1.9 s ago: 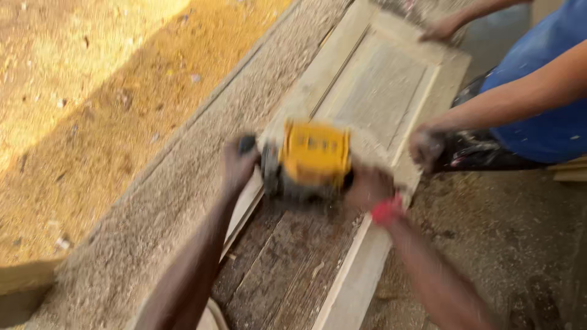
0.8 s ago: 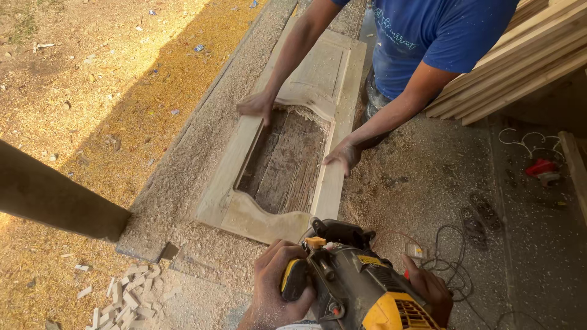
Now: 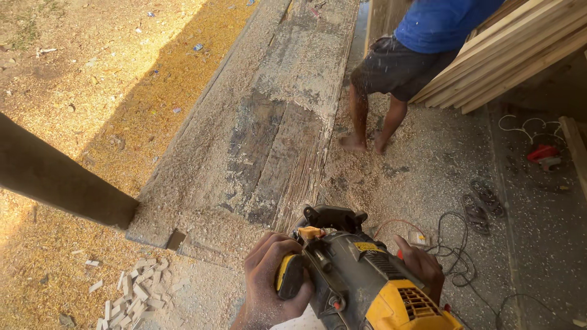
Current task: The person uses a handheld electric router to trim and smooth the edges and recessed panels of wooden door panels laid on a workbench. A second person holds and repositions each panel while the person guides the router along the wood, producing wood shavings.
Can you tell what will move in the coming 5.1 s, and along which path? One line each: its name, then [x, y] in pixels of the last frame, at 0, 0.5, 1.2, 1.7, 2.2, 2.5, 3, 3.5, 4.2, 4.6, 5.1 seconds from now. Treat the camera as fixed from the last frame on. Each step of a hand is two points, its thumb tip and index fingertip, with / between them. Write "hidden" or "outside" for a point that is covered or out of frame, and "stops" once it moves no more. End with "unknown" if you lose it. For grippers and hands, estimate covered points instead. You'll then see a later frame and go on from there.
yellow and black electric router: [365, 273] [352, 275] [348, 282] [350, 284] [344, 287] [347, 287] [353, 287] stops
left hand: [305, 272]/[298, 250] [286, 274]/[279, 254] [280, 280]/[273, 260] [282, 282]/[275, 261] [277, 279]/[270, 259] [279, 278]/[273, 259] [285, 278]/[279, 259] [287, 278]/[281, 258] [283, 281]/[278, 261] stops
right hand: [391, 259]/[398, 239] [381, 251]/[384, 228] [371, 251]/[378, 228] [375, 252]/[379, 230] [368, 254]/[376, 229] [371, 253]/[378, 230] [373, 256]/[374, 236] [370, 258]/[378, 233] [371, 259]/[378, 234] [371, 264]/[378, 239] [373, 262]/[382, 235]

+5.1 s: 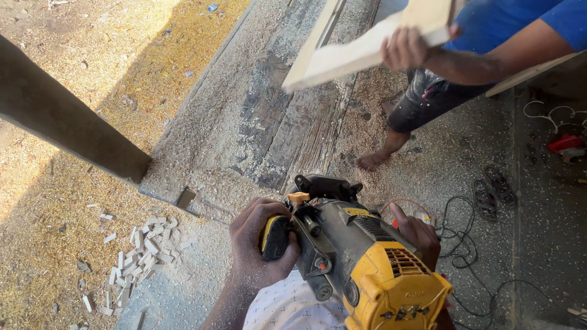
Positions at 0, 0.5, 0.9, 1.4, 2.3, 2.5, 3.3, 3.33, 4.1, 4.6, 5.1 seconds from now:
yellow and black electric router: [364, 252] [355, 237] [348, 218] [323, 137] [282, 54] [280, 51] [284, 42] [286, 42] [327, 51] [341, 63] [347, 70]
left hand: [290, 234]/[286, 214] [281, 221]/[277, 200] [277, 202]/[272, 182] [273, 115]/[267, 110] [252, 44]/[249, 46] [249, 41]/[247, 42] [252, 36]/[249, 39] [253, 37]/[250, 40] [294, 43]/[292, 44] [309, 52]/[305, 53] [316, 54]/[312, 55]
right hand: [382, 230]/[393, 204] [383, 217]/[387, 192] [374, 205]/[379, 176] [352, 150]/[357, 117] [310, 63]/[314, 55] [308, 62]/[313, 55] [309, 54]/[318, 49] [311, 54]/[319, 49] [351, 68]/[356, 59] [361, 79]/[369, 70] [367, 86]/[374, 78]

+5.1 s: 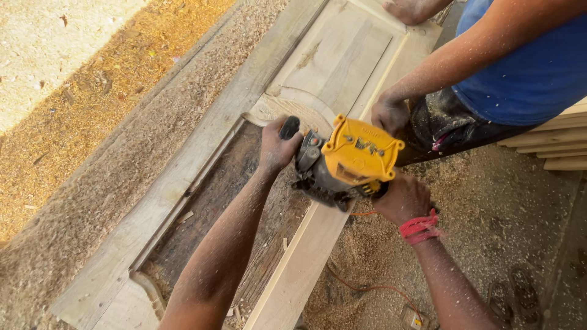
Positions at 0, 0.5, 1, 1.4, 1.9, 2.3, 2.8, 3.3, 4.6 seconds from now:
yellow and black electric router: [346, 163] [305, 228] [271, 299] [260, 329] [207, 327] [166, 313] [145, 279] [116, 258] [248, 80]
left hand: [299, 133]/[294, 129] [257, 203]/[251, 199] [214, 278]/[207, 268] [193, 313]/[187, 303] [140, 313]/[138, 304] [99, 304]/[96, 296] [79, 272]/[76, 264] [61, 246]/[61, 238] [193, 62]/[190, 58]
right hand: [372, 192]/[386, 180] [340, 250]/[356, 239] [306, 321]/[323, 302] outside/[317, 328] [253, 329]/[270, 310] [213, 312]/[231, 299] [192, 280]/[210, 266] [183, 256]/[192, 248] [278, 106]/[295, 96]

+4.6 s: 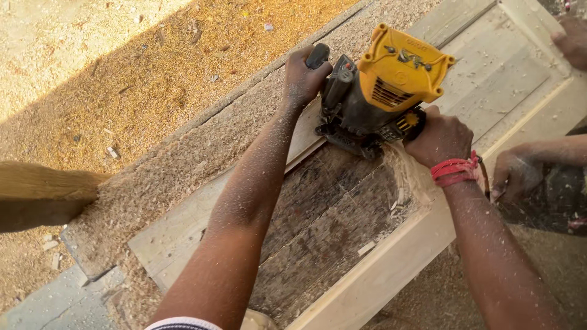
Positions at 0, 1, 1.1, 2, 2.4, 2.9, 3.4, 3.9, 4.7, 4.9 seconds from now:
yellow and black electric router: [381, 90] outside outside outside outside outside outside outside outside outside
left hand: [336, 58]/[330, 51] outside outside outside outside outside outside outside outside outside
right hand: [398, 125]/[420, 120] outside outside outside outside outside outside outside outside outside

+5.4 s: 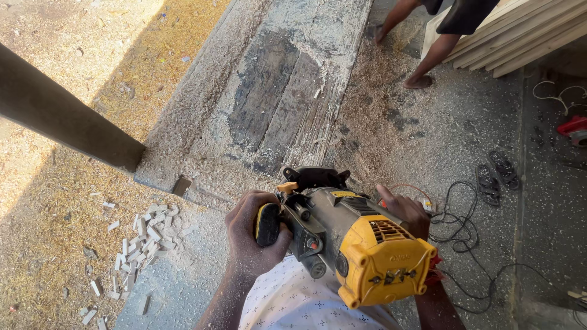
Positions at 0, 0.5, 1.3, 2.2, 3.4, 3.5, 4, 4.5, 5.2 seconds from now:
yellow and black electric router: [353, 233] [347, 227] [345, 228] [348, 228] [343, 214] [343, 204] [326, 100] [287, 37] [282, 29]
left hand: [281, 226]/[276, 203] [276, 223]/[271, 201] [275, 222]/[271, 201] [277, 224]/[272, 201] [276, 205]/[270, 185] [277, 194]/[271, 176] [278, 83]/[271, 79] [254, 27]/[251, 26] [248, 23]/[246, 24]
right hand: [375, 209]/[376, 190] [374, 210]/[376, 182] [371, 209]/[373, 183] [374, 210]/[376, 183] [371, 203]/[373, 174] [371, 197]/[373, 167] [351, 115]/[355, 87] [316, 45]/[319, 34] [310, 38]/[317, 33]

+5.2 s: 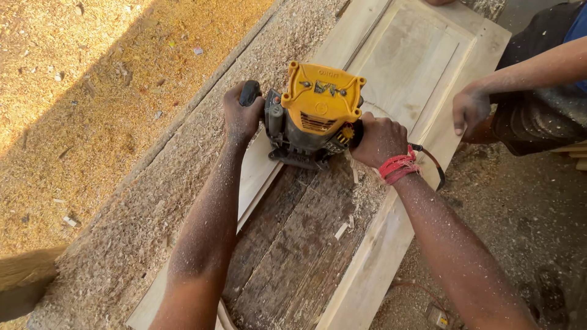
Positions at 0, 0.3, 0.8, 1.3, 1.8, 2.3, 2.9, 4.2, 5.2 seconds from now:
yellow and black electric router: [312, 115] [316, 103] [347, 114] [387, 133] [404, 161] [416, 173] [378, 247] outside [191, 278]
left hand: [261, 97]/[258, 95] [266, 84]/[266, 80] [295, 94]/[292, 94] [337, 109]/[333, 107] [356, 135]/[350, 131] [372, 146]/[365, 141] [324, 223]/[319, 212] [213, 321]/[209, 311] [138, 262]/[137, 254]
right hand: [354, 136]/[367, 130] [357, 130]/[368, 121] [383, 144]/[394, 132] [416, 166]/[428, 152] [431, 193]/[443, 178] [439, 207]/[449, 188] [401, 273]/[419, 259] outside/[331, 323] [254, 282]/[266, 273]

